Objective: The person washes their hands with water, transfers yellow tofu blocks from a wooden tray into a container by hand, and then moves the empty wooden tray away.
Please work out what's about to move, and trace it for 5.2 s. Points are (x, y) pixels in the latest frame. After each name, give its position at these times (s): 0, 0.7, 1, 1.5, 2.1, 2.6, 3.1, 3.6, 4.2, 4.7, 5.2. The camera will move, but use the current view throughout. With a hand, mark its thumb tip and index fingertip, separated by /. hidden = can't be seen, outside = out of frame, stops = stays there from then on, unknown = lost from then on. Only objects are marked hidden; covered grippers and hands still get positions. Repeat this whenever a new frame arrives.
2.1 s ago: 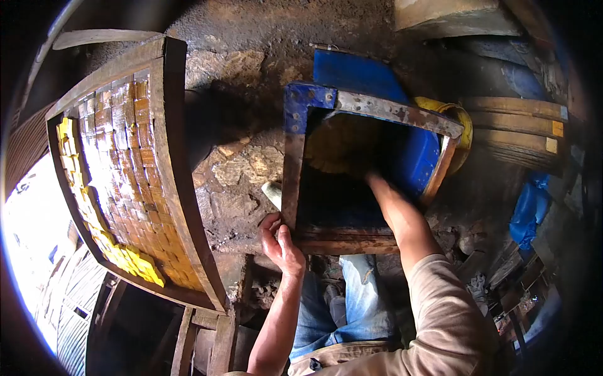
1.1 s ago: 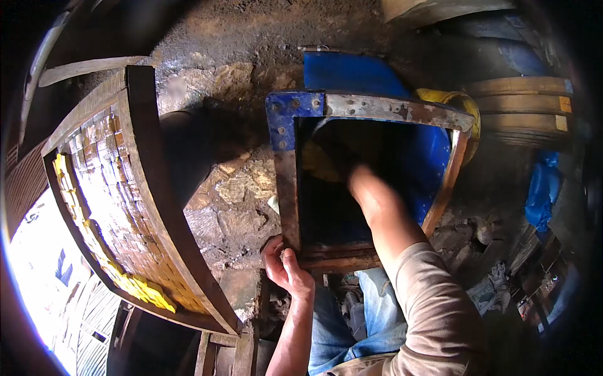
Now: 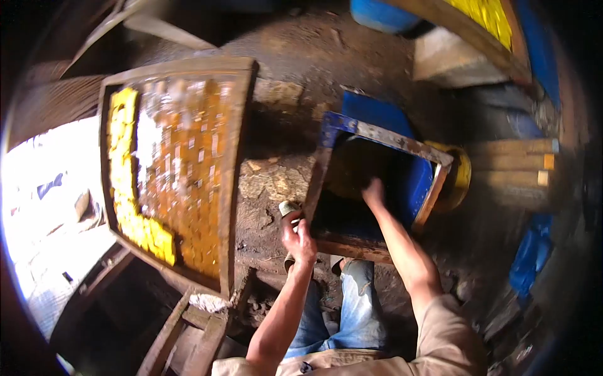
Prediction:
stack of yellow tofu blocks: (162, 244) (162, 244) (164, 248) (154, 240) (147, 233) (140, 226) (128, 260) (137, 283) (136, 290) (135, 293) (135, 303)
left hand: (302, 219)/(297, 213) (165, 287)/(165, 279) (146, 273)/(146, 267) (143, 268)/(142, 262) (139, 267)/(139, 260) (136, 268)/(136, 261) (121, 261)/(121, 249) (129, 283)/(128, 271) (129, 290)/(127, 277) (128, 293)/(127, 280) (125, 307)/(122, 288)
right hand: (365, 182)/(366, 175) (163, 255)/(158, 245) (163, 244)/(160, 240) (151, 236)/(145, 224) (146, 235)/(142, 222) (137, 229)/(135, 215) (121, 258)/(119, 245) (159, 255)/(156, 250) (145, 245)/(141, 231) (137, 242)/(133, 226) (135, 239)/(131, 225)

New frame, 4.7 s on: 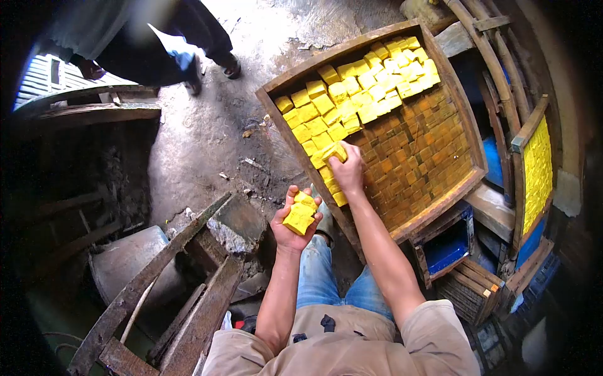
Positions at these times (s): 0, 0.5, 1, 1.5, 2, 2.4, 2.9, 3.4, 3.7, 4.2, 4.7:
stack of yellow tofu blocks: (301, 214) (319, 240) (495, 320) (509, 325) (507, 318) (489, 309) (489, 310) (501, 285) (521, 249) (514, 281) (425, 335)
left hand: (287, 208)/(294, 189) (301, 234)/(310, 202) (485, 300)/(501, 288) (503, 294)/(512, 293) (509, 298)/(516, 298) (487, 307)/(499, 292) (486, 312)/(500, 293) (497, 283)/(510, 262) (514, 235)/(524, 221) (506, 268)/(520, 245) (391, 337)/(420, 306)
right hand: (332, 157)/(343, 141) (362, 163)/(357, 144) (485, 319)/(502, 307) (502, 333)/(517, 319) (526, 303)/(529, 290) (458, 300)/(458, 304) (461, 296)/(460, 293) (457, 293)/(456, 289) (454, 300)/(452, 297) (470, 280)/(468, 275) (462, 254)/(458, 248)

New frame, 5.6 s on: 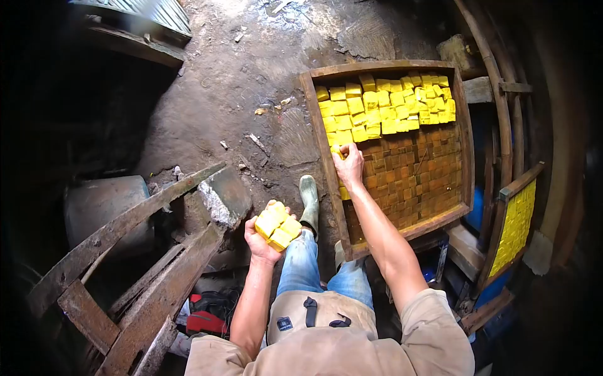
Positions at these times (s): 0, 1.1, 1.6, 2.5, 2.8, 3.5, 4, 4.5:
stack of yellow tofu blocks: (277, 226) (295, 228) (303, 231) (345, 234) (381, 222) (419, 141) (408, 129) (404, 124)
small handful of yellow tofu blocks: (440, 85) (440, 85) (440, 85) (440, 85) (440, 85) (440, 85) (455, 105) (449, 93)
left hand: (254, 217)/(273, 201) (270, 219)/(292, 202) (278, 222)/(301, 203) (331, 215)/(351, 208) (377, 198)/(391, 197) (423, 115)/(429, 133) (410, 106)/(414, 127) (404, 100)/(410, 121)
right hand: (333, 152)/(342, 149) (351, 183)/(343, 170) (352, 185)/(351, 165) (352, 218)/(348, 201) (411, 239)/(421, 206) (456, 124)/(457, 121) (453, 107)/(460, 106) (447, 93)/(452, 93)

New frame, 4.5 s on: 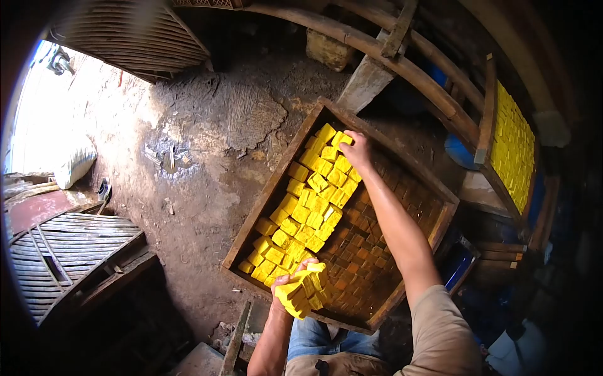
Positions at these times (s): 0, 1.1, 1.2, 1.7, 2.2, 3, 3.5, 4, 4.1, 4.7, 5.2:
stack of yellow tofu blocks: (302, 290) (308, 307) (330, 309) (444, 315) (441, 297) (454, 285) (444, 287) (440, 289) (441, 290) (448, 278) (448, 284)
small handful of yellow tofu blocks: (341, 141) (359, 151) (414, 206) (461, 289) hidden hidden hidden hidden hidden hidden hidden
left hand: (285, 277)/(313, 262) (283, 299)/(304, 282) (310, 300)/(328, 286) (444, 307)/(448, 298) (439, 286)/(441, 286) (446, 271)/(448, 273) (444, 272)/(448, 276) (437, 279)/(438, 281) (438, 280)/(439, 282) (454, 267)/(447, 265) (451, 278)/(446, 272)
right hand: (340, 143)/(346, 131) (368, 156)/(366, 140) (419, 208)/(416, 190) (461, 289)/(460, 285) (430, 241)/(436, 238) (459, 295)/(468, 281) (462, 273)/(462, 264) (430, 239)/(433, 239) (432, 241)/(435, 241) (454, 272)/(452, 265) (437, 246)/(443, 244)

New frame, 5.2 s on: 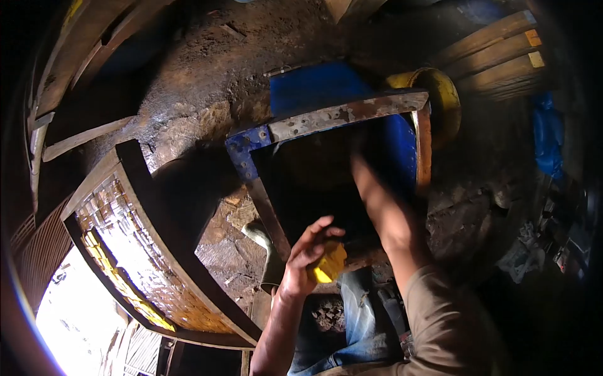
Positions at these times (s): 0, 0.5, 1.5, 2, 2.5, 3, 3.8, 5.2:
bunch of yellow tofu blocks: hidden hidden hidden (92, 241) (92, 241) (91, 242) (80, 246) (112, 318)
left hand: (319, 252)/(329, 220) (306, 249)/(318, 216) (292, 301)/(304, 268) (164, 361)/(158, 340) (120, 328)/(117, 316) (114, 319)/(112, 308) (110, 316)/(109, 305) (111, 321)/(105, 308)
right hand: (348, 127)/(359, 113) (352, 178)/(355, 151) (361, 165)/(362, 159) (151, 263)/(140, 246) (92, 243)/(85, 233) (90, 242)/(83, 233) (79, 252)/(76, 239) (98, 257)/(89, 250)

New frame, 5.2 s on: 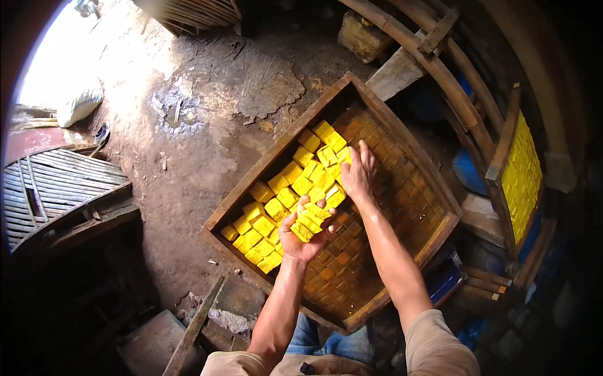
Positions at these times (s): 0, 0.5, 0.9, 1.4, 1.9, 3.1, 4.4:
bunch of yellow tofu blocks: (310, 221) (294, 220) (280, 216) (289, 196) (297, 231) (284, 239) (298, 258)
left hand: (292, 215)/(305, 198) (275, 216)/(291, 195) (263, 211)/(282, 192) (272, 196)/(285, 179) (265, 224)/(288, 206) (253, 228)/(278, 215) (281, 243)/(301, 231)
right hand: (348, 163)/(354, 148) (326, 150)/(337, 136) (318, 127)/(327, 118) (320, 200)/(329, 175) (343, 187)/(349, 178) (306, 138)/(314, 130) (332, 201)/(338, 191)

